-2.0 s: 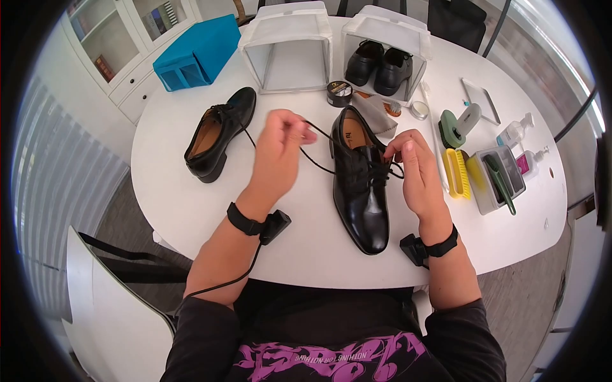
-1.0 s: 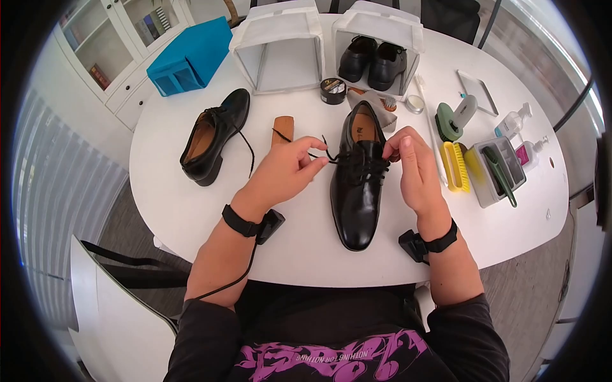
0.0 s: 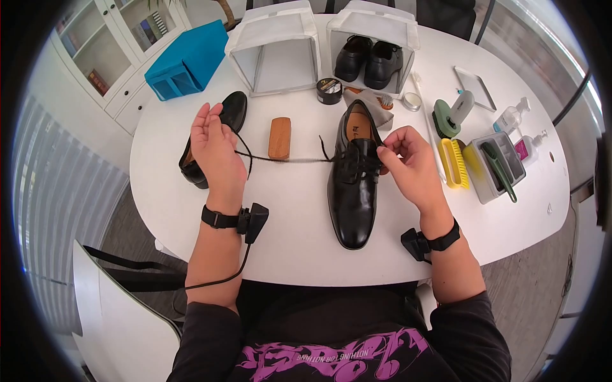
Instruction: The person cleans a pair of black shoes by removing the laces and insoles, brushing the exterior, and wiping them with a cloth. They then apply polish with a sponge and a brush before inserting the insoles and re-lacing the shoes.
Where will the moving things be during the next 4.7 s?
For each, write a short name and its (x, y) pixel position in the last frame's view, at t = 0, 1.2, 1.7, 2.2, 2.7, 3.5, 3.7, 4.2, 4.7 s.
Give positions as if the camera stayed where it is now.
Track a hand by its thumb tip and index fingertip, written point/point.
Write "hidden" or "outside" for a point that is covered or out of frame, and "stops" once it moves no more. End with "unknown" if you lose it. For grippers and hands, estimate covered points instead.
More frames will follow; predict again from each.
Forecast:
black leather dress shoe: (354, 177) (342, 178) (336, 183) (335, 183) (334, 187) (334, 185) (333, 185) (331, 180) (332, 180)
black shoelace: (325, 160) (352, 165) (348, 167) (347, 168) (354, 164) (350, 165) (349, 165) (353, 156) (356, 156)
left hand: (215, 113)/(214, 104) (326, 162)/(335, 165) (337, 162)/(351, 155) (338, 162)/(347, 152) (347, 160)/(354, 148) (345, 159)/(348, 147) (345, 158)/(346, 144) (309, 156)/(319, 136) (311, 164)/(318, 148)
right hand: (377, 149)/(385, 149) (367, 154)/(373, 162) (365, 166)/(362, 168) (351, 162)/(363, 170) (365, 159)/(357, 164) (354, 160)/(356, 166) (357, 156)/(357, 163) (413, 130)/(404, 139) (445, 122)/(442, 137)

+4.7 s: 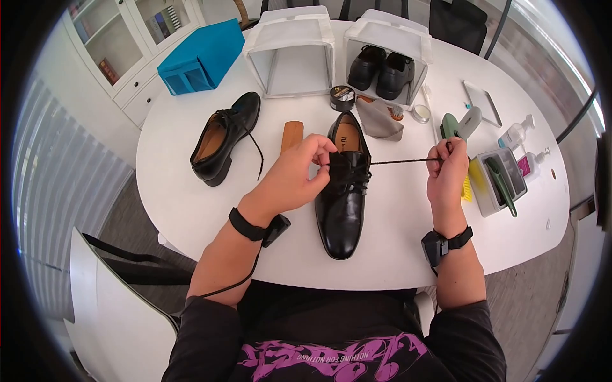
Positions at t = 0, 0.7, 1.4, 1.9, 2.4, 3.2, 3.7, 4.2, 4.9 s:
black shoelace: (367, 164) (362, 161) (352, 175) (354, 175) (355, 174) (356, 174) (356, 172) (353, 173) (356, 167)
left hand: (324, 170)/(332, 154) (308, 153)/(313, 144) (334, 188)/(331, 180) (333, 188)/(329, 181) (337, 185)/(337, 178) (340, 177)/(337, 173) (337, 171)/(336, 164) (337, 175)/(335, 169) (332, 163)/(331, 159)
right hand: (453, 137)/(449, 150) (447, 132)/(443, 135) (365, 189)/(369, 182) (369, 186)/(373, 180) (372, 184)/(374, 179) (369, 184)/(373, 182) (374, 175)/(377, 169) (368, 178)/(369, 170) (375, 169)/(379, 165)

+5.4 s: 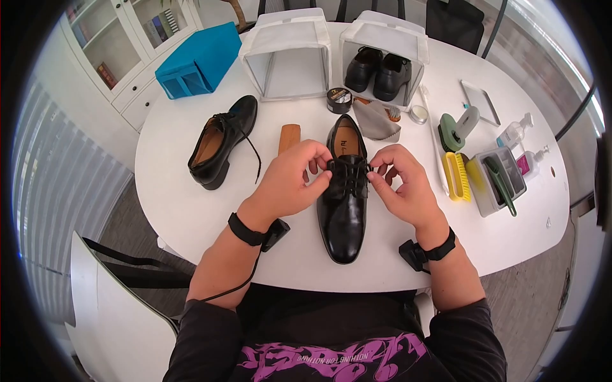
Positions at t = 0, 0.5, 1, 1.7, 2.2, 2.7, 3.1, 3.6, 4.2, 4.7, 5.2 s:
black leather dress shoe: (343, 190) (343, 190) (342, 190) (341, 189) (342, 190) (343, 192) (344, 203) (343, 194) (342, 190) (344, 191) (346, 192)
black shoelace: (350, 169) (350, 170) (352, 168) (349, 166) (352, 167) (358, 177) (365, 185) (356, 177) (355, 170) (345, 170) (357, 176)
left hand: (324, 173)/(326, 164) (330, 183)/(329, 172) (308, 168)/(305, 162) (296, 145)/(291, 143) (328, 149)/(332, 128) (353, 195)/(370, 156) (355, 197)/(375, 181) (347, 178)/(365, 172) (345, 167)/(350, 154) (347, 169)/(353, 154) (344, 176)/(363, 162)
right hand: (374, 173)/(377, 165) (371, 180)/(376, 172) (389, 176)/(394, 170) (401, 153)/(405, 154) (378, 168)/(382, 163) (368, 190)/(370, 176) (366, 198)/(375, 187) (373, 178)/(370, 152) (365, 181)/(370, 176) (357, 181)/(356, 167) (357, 182)/(360, 172)

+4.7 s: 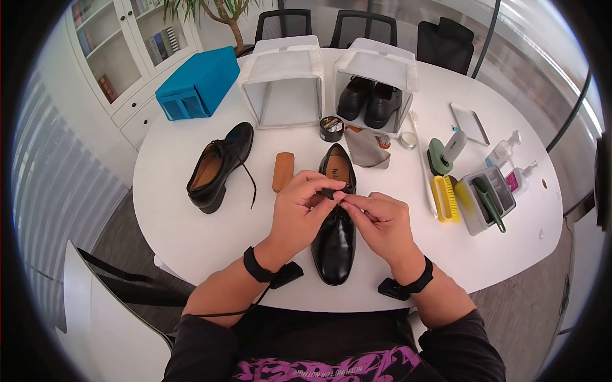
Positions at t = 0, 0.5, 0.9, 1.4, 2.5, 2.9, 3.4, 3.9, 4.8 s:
black leather dress shoe: (335, 217) (337, 218) (336, 218) (336, 217) (334, 216) (334, 217) (337, 220) (346, 222) (347, 223)
black shoelace: (336, 198) (347, 203) (349, 202) (347, 204) (350, 199) (344, 200) (352, 193) (367, 200) (347, 201)
left hand: (338, 197)/(343, 183) (334, 204)/(352, 191) (337, 200)/(345, 187) (334, 205)/(339, 189) (317, 186)/(324, 168) (337, 207)/(337, 182) (319, 193)/(325, 165) (341, 224)/(348, 175) (288, 162)/(291, 154)
right hand: (347, 208)/(346, 195) (347, 209)/(349, 200) (350, 209)/(348, 203) (359, 195)/(364, 205) (375, 189)/(371, 194) (355, 204)/(349, 188) (385, 197)/(389, 201) (424, 169)/(411, 181) (377, 187)/(389, 170)

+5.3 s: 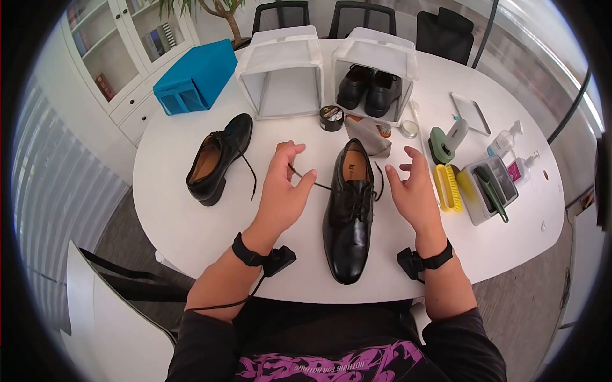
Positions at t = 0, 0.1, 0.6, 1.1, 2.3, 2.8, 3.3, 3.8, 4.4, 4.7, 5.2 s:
black shoelace: (352, 193) (353, 194) (354, 193) (354, 193) (359, 191) (356, 176) (357, 182) (352, 185) (356, 188) stops
left hand: (307, 169)/(298, 148) (312, 174)/(305, 153) (312, 179)/(317, 163) (307, 177)/(311, 155) (333, 188)/(337, 177) (340, 193)/(361, 180) (349, 195)/(356, 165) (349, 197)/(352, 170) (351, 194)/(346, 189) stops
right hand: (390, 166)/(407, 154) (390, 166)/(400, 170) (374, 187)/(377, 207) (376, 188)/(376, 182) (386, 173)/(386, 165) (360, 186)/(367, 170) (356, 193)/(364, 161) (358, 192)/(364, 175) (363, 191)/(359, 185) (362, 197)/(354, 182) (372, 191)/(365, 188)

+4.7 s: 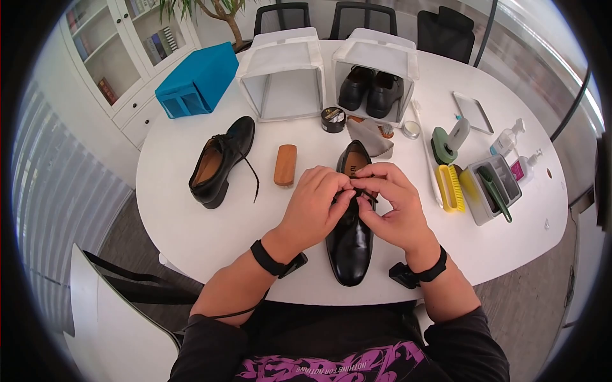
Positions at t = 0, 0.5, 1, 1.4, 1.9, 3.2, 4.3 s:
left hand: (348, 193)/(346, 187) (348, 193)/(348, 189) (350, 196)/(349, 190) (350, 195)/(347, 191) (327, 193)/(323, 195) (330, 177)/(330, 168) (366, 218)/(379, 171)
right hand: (363, 199)/(355, 184) (374, 193)/(366, 189) (374, 204)/(371, 182) (381, 176)/(367, 185) (412, 155)/(401, 194) (387, 172)/(379, 166) (370, 207)/(371, 201)

